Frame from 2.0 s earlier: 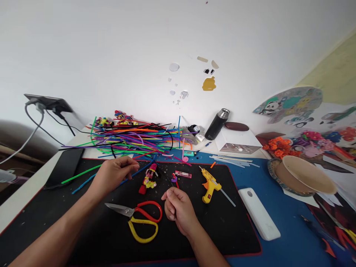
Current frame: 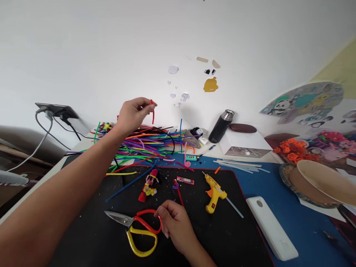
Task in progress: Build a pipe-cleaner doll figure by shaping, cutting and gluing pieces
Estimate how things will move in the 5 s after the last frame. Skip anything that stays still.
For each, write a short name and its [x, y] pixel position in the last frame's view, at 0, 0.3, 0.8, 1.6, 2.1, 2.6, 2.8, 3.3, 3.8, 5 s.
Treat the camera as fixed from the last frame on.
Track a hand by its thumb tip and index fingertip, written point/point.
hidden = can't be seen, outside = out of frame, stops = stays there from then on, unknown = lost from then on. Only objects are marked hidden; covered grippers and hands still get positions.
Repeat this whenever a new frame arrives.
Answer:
red pipe cleaner: [154, 112] [150, 131] [154, 181] [138, 192] [133, 194] [167, 229] [161, 224] [170, 230] [170, 228] [172, 235]
left hand: [153, 107]/[154, 108] [138, 121]/[137, 123] [139, 175]/[140, 174] [126, 187]/[131, 185] [118, 198]/[124, 193] outside/[164, 261] [147, 259]/[164, 249] [142, 199]/[154, 190] [149, 200]/[157, 199] [154, 204]/[151, 211]
right hand: [158, 205]/[157, 218] [159, 205]/[157, 216] [166, 198]/[161, 198] [161, 199]/[163, 208] [161, 198]/[160, 203] [172, 191]/[167, 196] [163, 196]/[159, 204] [157, 205]/[163, 220] [156, 202]/[156, 214] [158, 205]/[157, 216]

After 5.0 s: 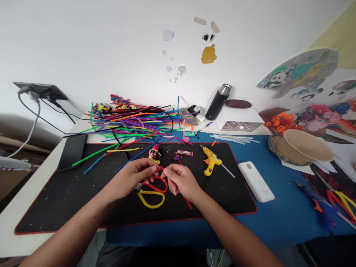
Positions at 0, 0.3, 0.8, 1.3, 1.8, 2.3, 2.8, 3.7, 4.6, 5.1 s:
red pipe cleaner: [177, 189] [178, 192] [177, 191] [173, 190] [174, 192] [174, 192] [172, 183] [181, 158] [185, 161] [185, 163]
left hand: [159, 167]/[157, 174] [159, 174]/[156, 179] [162, 177]/[157, 179] [156, 172]/[153, 177] [158, 176]/[153, 182] [158, 176]/[154, 180] [157, 169]/[152, 173] [174, 131]/[168, 137] [176, 134]/[172, 136] [177, 134]/[172, 137]
right hand: [163, 168]/[163, 178] [161, 172]/[162, 182] [160, 171]/[163, 180] [158, 171]/[160, 179] [158, 174]/[159, 180] [156, 171]/[161, 175] [156, 164]/[159, 169] [172, 133]/[172, 140] [176, 136]/[174, 140] [175, 137]/[174, 141]

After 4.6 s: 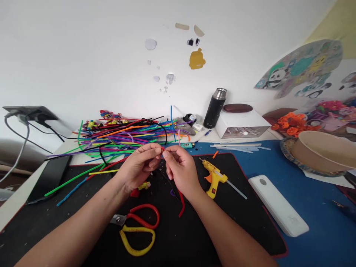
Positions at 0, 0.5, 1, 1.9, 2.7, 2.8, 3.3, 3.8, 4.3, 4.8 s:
red pipe cleaner: [177, 184] [177, 187] [176, 188] [173, 190] [173, 192] [173, 192] [174, 190] stops
left hand: [163, 149]/[160, 151] [164, 149]/[160, 153] [154, 150]/[149, 154] [150, 161]/[149, 163] [151, 165]/[147, 166] [152, 164]/[148, 166] [159, 158]/[154, 158] [164, 152]/[159, 155] [158, 155]/[159, 152] [157, 155]/[158, 155]
right hand: [163, 151]/[164, 156] [163, 152]/[164, 157] [159, 155]/[161, 160] [154, 161]/[155, 166] [152, 163]/[153, 168] [152, 164]/[153, 168] [155, 158]/[157, 163] [160, 155]/[160, 159] [159, 156]/[159, 161] [158, 157]/[158, 161]

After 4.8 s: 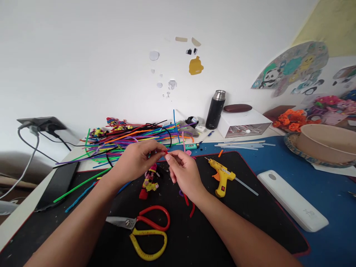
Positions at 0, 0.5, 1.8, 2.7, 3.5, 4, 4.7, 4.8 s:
left hand: [165, 153]/[165, 154] [164, 154]/[165, 155] [164, 159]/[157, 163] [165, 159]/[159, 162] [161, 161]/[157, 163] [163, 163]/[158, 166] [172, 152]/[165, 157] [174, 151]/[166, 157]
right hand: [166, 154]/[166, 159] [166, 155]/[165, 159] [162, 159]/[163, 165] [162, 157]/[164, 164] [161, 159]/[163, 166] [160, 161]/[162, 168] [166, 154]/[168, 160] [168, 153]/[169, 160]

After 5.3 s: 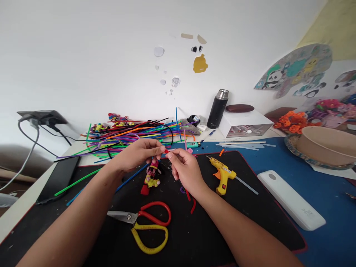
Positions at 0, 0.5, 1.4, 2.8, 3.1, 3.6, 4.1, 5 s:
left hand: [171, 149]/[161, 156] [167, 158]/[161, 160] [170, 149]/[163, 153] [161, 151]/[164, 151] [161, 151]/[164, 152] [161, 151]/[164, 154] [161, 148]/[161, 151] [171, 150]/[164, 156]

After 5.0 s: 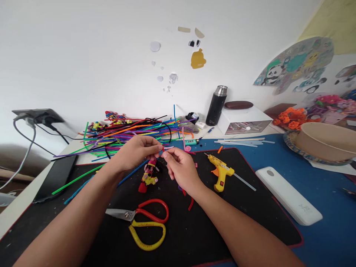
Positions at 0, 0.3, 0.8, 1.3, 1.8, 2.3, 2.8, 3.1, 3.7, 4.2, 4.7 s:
left hand: [168, 148]/[161, 154] [162, 141]/[159, 148] [160, 149]/[162, 149] [159, 149]/[161, 151] [158, 149]/[160, 151] [157, 149]/[160, 151] [160, 147]/[160, 151] [166, 151]/[159, 158] [166, 150]/[159, 156] [162, 145]/[155, 155] [163, 152]/[157, 156]

